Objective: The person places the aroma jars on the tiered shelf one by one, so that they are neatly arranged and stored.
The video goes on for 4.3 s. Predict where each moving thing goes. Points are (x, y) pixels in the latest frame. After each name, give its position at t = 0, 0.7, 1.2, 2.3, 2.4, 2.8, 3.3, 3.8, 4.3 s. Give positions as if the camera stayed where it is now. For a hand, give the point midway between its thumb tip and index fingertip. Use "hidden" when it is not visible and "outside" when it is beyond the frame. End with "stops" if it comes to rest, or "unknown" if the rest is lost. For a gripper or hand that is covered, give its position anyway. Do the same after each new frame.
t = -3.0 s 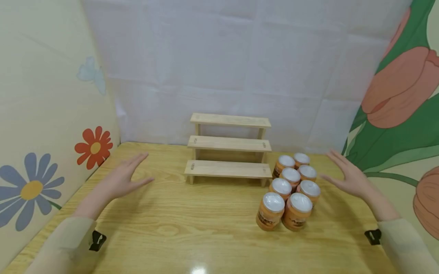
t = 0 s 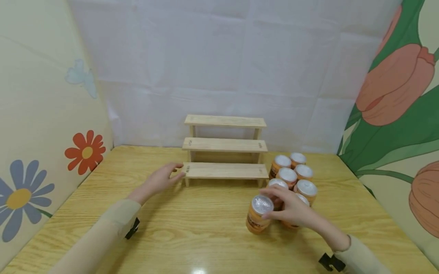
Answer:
orange aroma jar with silver lid: (259, 214) (256, 212) (252, 211) (253, 201) (254, 196) (255, 178) (250, 152) (238, 132) (222, 117)
right hand: (246, 202) (241, 204) (237, 204) (236, 192) (238, 186) (241, 168) (236, 139) (225, 119) (210, 105)

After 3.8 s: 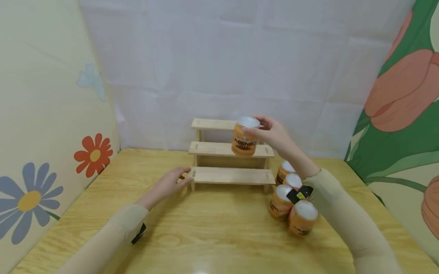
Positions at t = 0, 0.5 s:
orange aroma jar with silver lid: (246, 137) (229, 122)
right hand: (232, 124) (217, 109)

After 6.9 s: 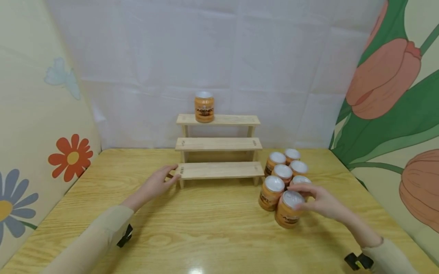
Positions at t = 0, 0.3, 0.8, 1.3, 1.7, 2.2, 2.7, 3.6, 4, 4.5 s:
orange aroma jar with silver lid: (289, 209) (289, 210) (288, 210) (288, 212) (291, 206) (297, 188) (290, 174) (265, 137) (256, 123) hidden
right hand: (275, 196) (272, 198) (272, 199) (273, 201) (278, 195) (285, 176) (277, 162) (253, 126) (243, 112) unknown

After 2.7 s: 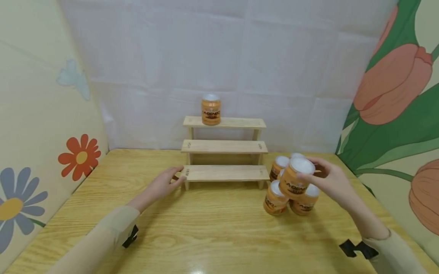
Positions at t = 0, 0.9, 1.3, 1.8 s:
orange aroma jar with silver lid: (296, 178) (272, 141) (262, 127) hidden
right hand: (284, 165) (260, 129) (250, 115) unknown

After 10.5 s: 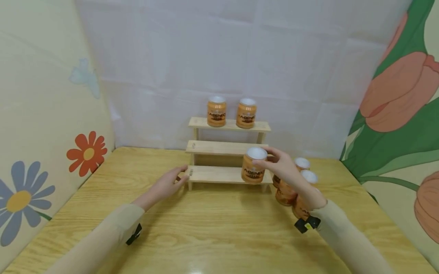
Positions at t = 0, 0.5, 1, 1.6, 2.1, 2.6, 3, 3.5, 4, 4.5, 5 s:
orange aroma jar with silver lid: (254, 165) (236, 148) (223, 138) (213, 136) (209, 137) stops
right hand: (241, 153) (223, 136) (211, 127) (200, 126) (196, 127) (196, 127) (196, 127) (201, 129) (218, 134) (238, 145) (260, 158)

